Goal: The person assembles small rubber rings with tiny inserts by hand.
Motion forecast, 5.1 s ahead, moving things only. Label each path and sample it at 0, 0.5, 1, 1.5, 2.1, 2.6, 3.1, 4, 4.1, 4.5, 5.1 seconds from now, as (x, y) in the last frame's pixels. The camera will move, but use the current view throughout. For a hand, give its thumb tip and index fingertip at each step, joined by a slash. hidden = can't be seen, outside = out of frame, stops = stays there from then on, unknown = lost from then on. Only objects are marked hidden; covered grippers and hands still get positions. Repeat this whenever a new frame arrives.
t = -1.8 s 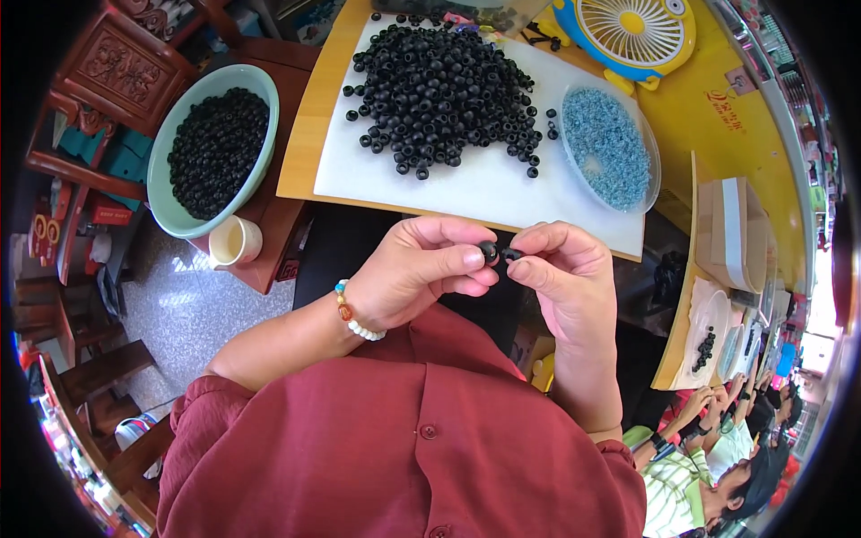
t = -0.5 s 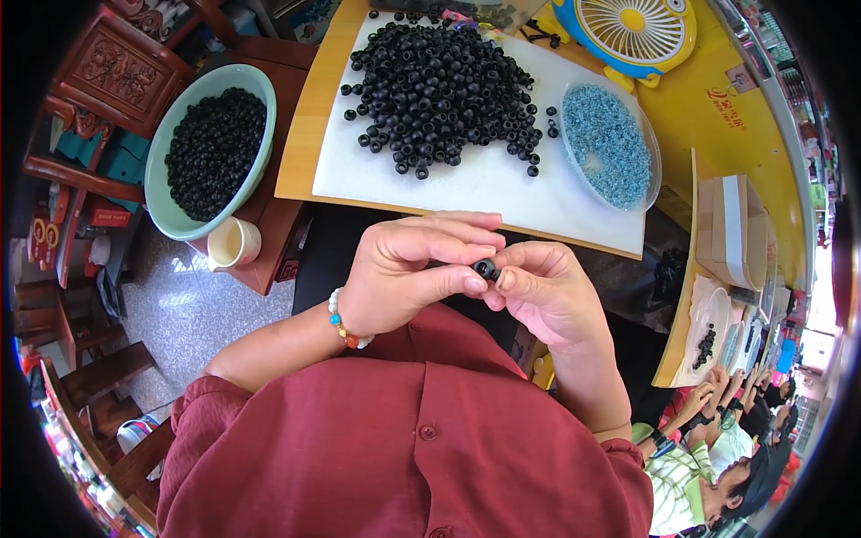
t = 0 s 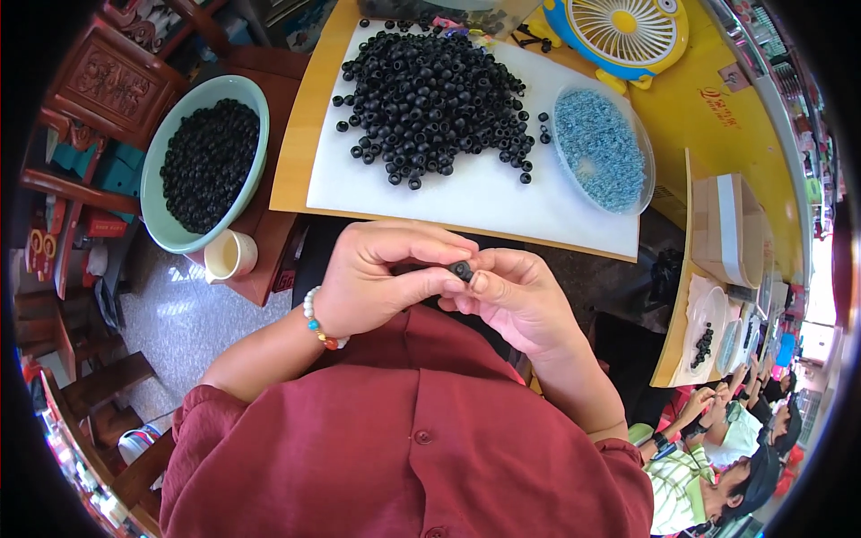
black rubber ring: (525, 178) (526, 178) hidden hidden (481, 235) (484, 234) (481, 247) (461, 228) (462, 230) (459, 229) (472, 243)
small black ring cap: (543, 128) (543, 128) (543, 128) (543, 128) (543, 128) (543, 128) (543, 128) hidden hidden hidden (498, 244)
tiny blue insert: hidden hidden hidden hidden hidden (506, 233) (488, 249) hidden hidden hidden hidden
left hand: (451, 274)/(459, 254) (209, 150)/(202, 134) (456, 220)/(464, 209) (450, 229)/(459, 216) (468, 234)/(482, 219) (465, 230)/(484, 218) (472, 245)/(486, 229) (448, 226)/(468, 215) (450, 226)/(470, 216) (446, 227)/(468, 214) (455, 237)/(475, 222)
right hand: (486, 273)/(469, 269) (531, 182)/(540, 175) (470, 231)/(470, 209) (594, 167)/(593, 168) (601, 168)/(604, 171) (523, 232)/(522, 221) (502, 250)/(507, 240) (551, 108)/(553, 104) (546, 111)/(549, 107) (555, 120)/(551, 113) (517, 242)/(509, 225)

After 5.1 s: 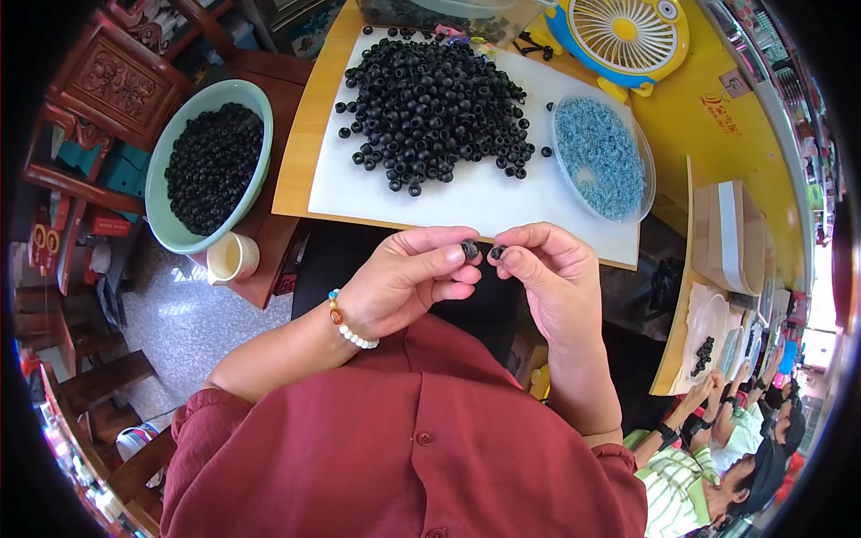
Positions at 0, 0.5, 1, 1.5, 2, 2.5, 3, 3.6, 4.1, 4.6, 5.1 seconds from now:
black rubber ring: (470, 250) (474, 254) (472, 264) (464, 299) hidden hidden hidden hidden hidden hidden hidden
small black ring cap: (496, 252) (484, 256) (486, 265) hidden hidden hidden hidden hidden hidden hidden hidden
black rubber ring: (510, 171) (510, 171) (510, 171) (510, 171) (510, 171) (510, 171) (503, 179) (480, 221) (486, 233) hidden hidden
clump of tiny blue inserts: hidden hidden hidden hidden hidden hidden hidden hidden (509, 240) (504, 202) (509, 200)
left hand: (453, 245)/(474, 229) (460, 253)/(479, 234) (461, 259)/(476, 241) (458, 301)/(472, 285) (220, 151)/(217, 135) (431, 173)/(437, 156) (500, 183)/(506, 175) (472, 221)/(488, 202) (472, 225)/(496, 210) (470, 228)/(481, 221) (500, 206)/(504, 200)
right hand: (514, 250)/(506, 233) (500, 258)/(497, 240) (503, 261)/(486, 251) (484, 287)/(457, 274) (545, 196)/(548, 185) (587, 171)/(589, 169) (586, 171)/(588, 171) (598, 166)/(601, 164) (521, 243)/(521, 233) (518, 204)/(518, 201) (517, 202)/(518, 202)

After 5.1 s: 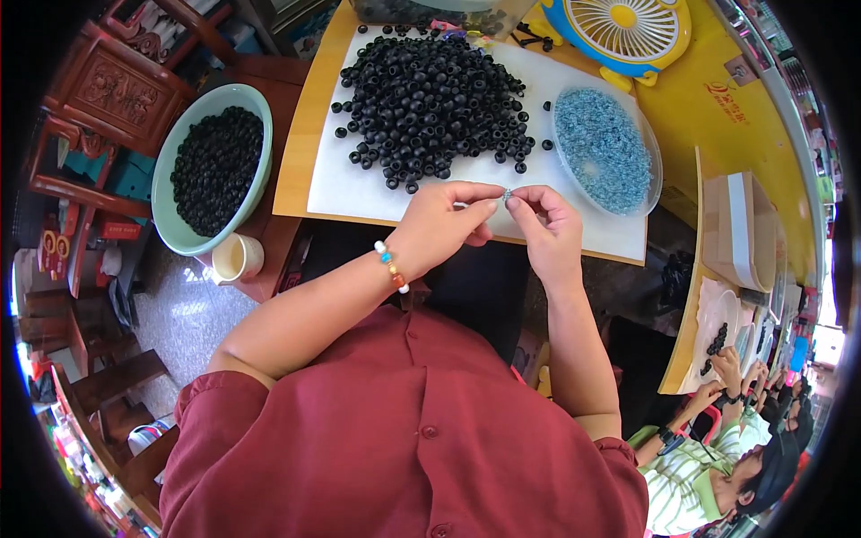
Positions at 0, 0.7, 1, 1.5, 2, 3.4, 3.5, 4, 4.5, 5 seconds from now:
clump of tiny blue inserts: (507, 195) (514, 190) (513, 185) (512, 165) hidden (502, 178) (504, 176) hidden hidden hidden
left hand: (498, 202)/(502, 196) (513, 180)/(515, 189) (516, 177)/(512, 187) (517, 163)/(516, 172) (491, 152)/(491, 161) (505, 166)/(500, 177) (508, 168)/(500, 179) (517, 162)/(515, 164) (547, 169)/(548, 171) (558, 170)/(561, 172)
right hand: (517, 197)/(517, 197) (524, 193)/(524, 190) (523, 188)/(522, 183) (518, 175)/(523, 168) (506, 175)/(510, 178) (514, 182)/(514, 173) (515, 182)/(516, 173) (530, 168)/(527, 161) (575, 162)/(572, 155) (584, 163)/(579, 159)

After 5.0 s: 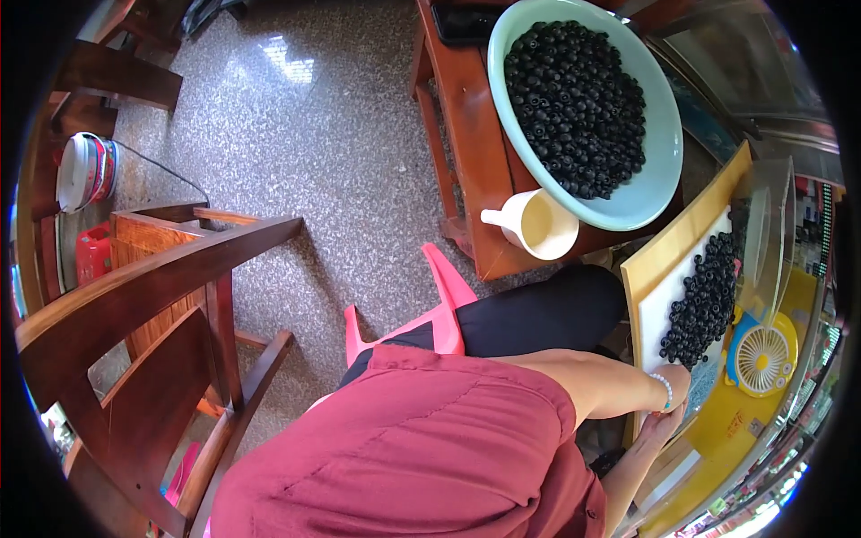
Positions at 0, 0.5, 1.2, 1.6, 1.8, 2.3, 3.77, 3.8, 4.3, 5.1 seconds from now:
left hand: (679, 389)/(676, 388) (677, 390)/(675, 390) (671, 380)/(665, 375) (681, 363)/(665, 357) (679, 362)/(661, 360) (674, 362)/(659, 362) (686, 348)/(684, 343) (687, 346)/(685, 341) (684, 345)/(681, 340) (679, 345)/(678, 343)
right hand: (682, 392)/(682, 387) (681, 395)/(682, 384) (667, 384)/(672, 380) (670, 378)/(673, 375) (669, 382)/(674, 378) (668, 378)/(667, 379) (679, 365)/(681, 360) (679, 364)/(681, 360) (679, 370)/(679, 370) (677, 366)/(676, 368)

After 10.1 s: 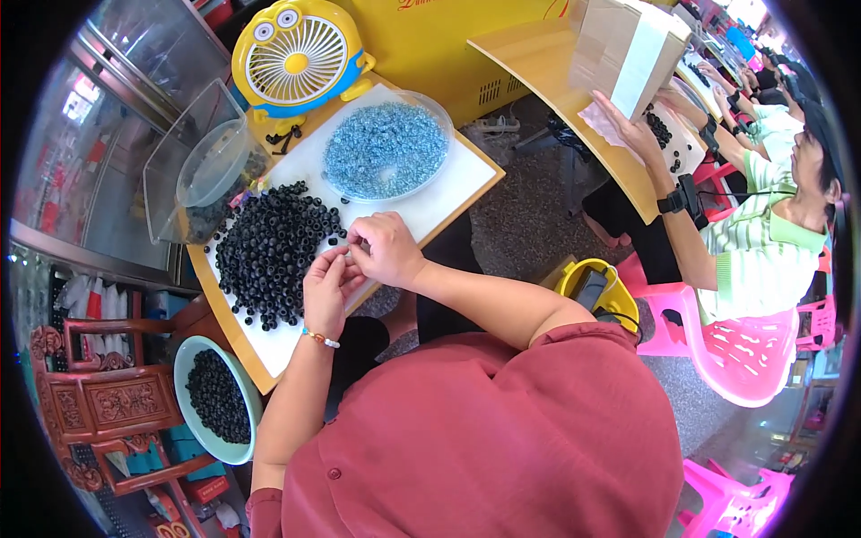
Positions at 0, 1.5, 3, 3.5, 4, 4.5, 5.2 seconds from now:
left hand: (343, 253)/(352, 246) (331, 250)/(338, 243) (333, 255)/(343, 247) (334, 262)/(339, 253) (331, 262)/(336, 253) (329, 265)/(334, 257) (316, 287)/(319, 288)
right hand: (361, 244)/(364, 240) (347, 239)/(353, 238) (351, 261)/(355, 259) (355, 268)/(358, 260) (358, 265)/(362, 259) (458, 311)/(464, 312) (481, 266)/(485, 264)

